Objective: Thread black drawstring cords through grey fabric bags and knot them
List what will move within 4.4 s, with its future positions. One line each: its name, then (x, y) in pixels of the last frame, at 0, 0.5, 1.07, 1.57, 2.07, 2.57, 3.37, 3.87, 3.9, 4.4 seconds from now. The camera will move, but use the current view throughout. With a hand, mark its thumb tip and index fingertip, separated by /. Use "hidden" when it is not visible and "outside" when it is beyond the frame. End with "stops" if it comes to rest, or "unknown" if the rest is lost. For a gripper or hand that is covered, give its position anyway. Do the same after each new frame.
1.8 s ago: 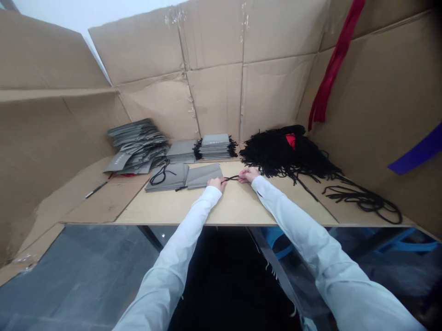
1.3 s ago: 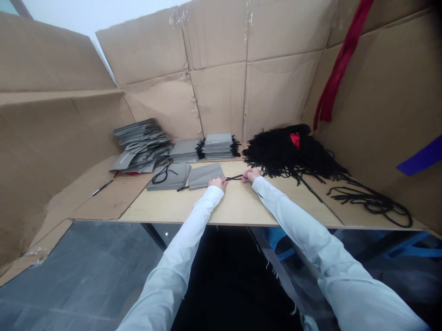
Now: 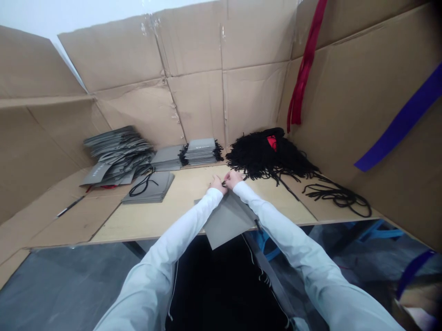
grey fabric bag with black drawstring: (228, 217) (239, 197) (238, 193) (236, 196) (236, 194) stops
left hand: (226, 187)/(222, 178) (221, 181)/(217, 174) (213, 180)/(205, 175) (214, 182)/(210, 175) (206, 180)/(203, 176) (207, 182)/(209, 167) (208, 183)/(206, 163) (208, 184)/(209, 167) stops
right hand: (227, 181)/(225, 181) (219, 176)/(220, 175) (218, 180)/(216, 180) (214, 181)/(214, 180) (215, 181)/(213, 181) (214, 181)/(213, 181) (214, 182)/(213, 176) (213, 186)/(210, 177) stops

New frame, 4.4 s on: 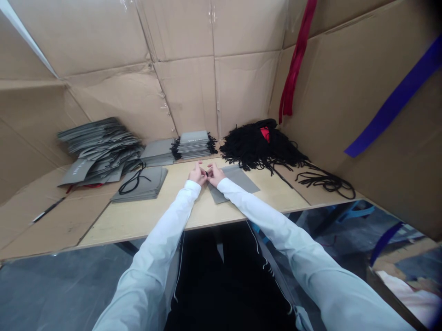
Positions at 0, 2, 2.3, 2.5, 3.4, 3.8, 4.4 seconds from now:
left hand: (206, 176)/(204, 163) (208, 175)/(200, 170) (206, 178)/(205, 171) (206, 179)/(205, 171) (205, 174)/(204, 170) (202, 177)/(201, 172) (203, 181)/(205, 180)

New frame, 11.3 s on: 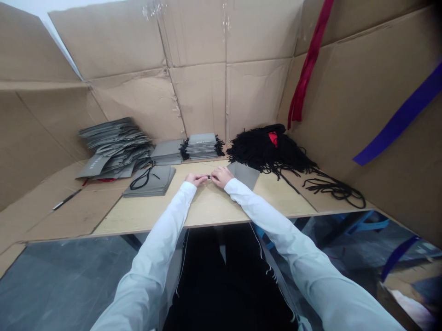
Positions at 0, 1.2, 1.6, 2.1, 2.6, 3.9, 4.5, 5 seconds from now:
right hand: (211, 177)/(212, 179) (214, 179)/(213, 181) (213, 178)/(212, 181) (213, 178)/(213, 181) (214, 178)/(213, 181) (205, 183)/(202, 175) (209, 180)/(208, 177) (209, 182)/(209, 176)

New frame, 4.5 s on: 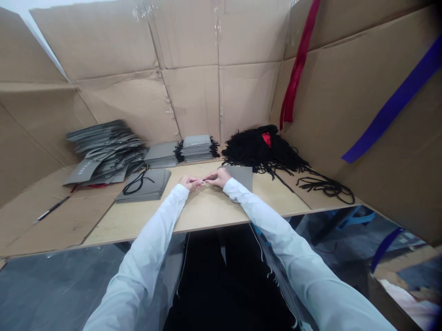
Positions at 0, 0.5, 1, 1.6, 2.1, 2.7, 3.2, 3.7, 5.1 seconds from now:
left hand: (204, 182)/(203, 185) (207, 184)/(206, 184) (208, 184)/(206, 175) (207, 181)/(207, 177) (206, 178)/(206, 174) (207, 177)/(205, 175) (208, 182)/(206, 173) (206, 180)/(206, 175) (211, 180)/(209, 178)

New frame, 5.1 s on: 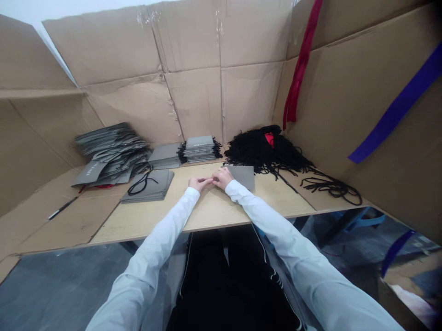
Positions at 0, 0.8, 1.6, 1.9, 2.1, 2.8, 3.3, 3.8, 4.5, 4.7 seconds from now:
left hand: (213, 181)/(211, 179) (209, 181)/(207, 174) (207, 177)/(207, 181) (207, 177)/(207, 180) (207, 178)/(208, 182) (206, 176)/(207, 180) (206, 176)/(206, 176) (210, 182)/(209, 178) stops

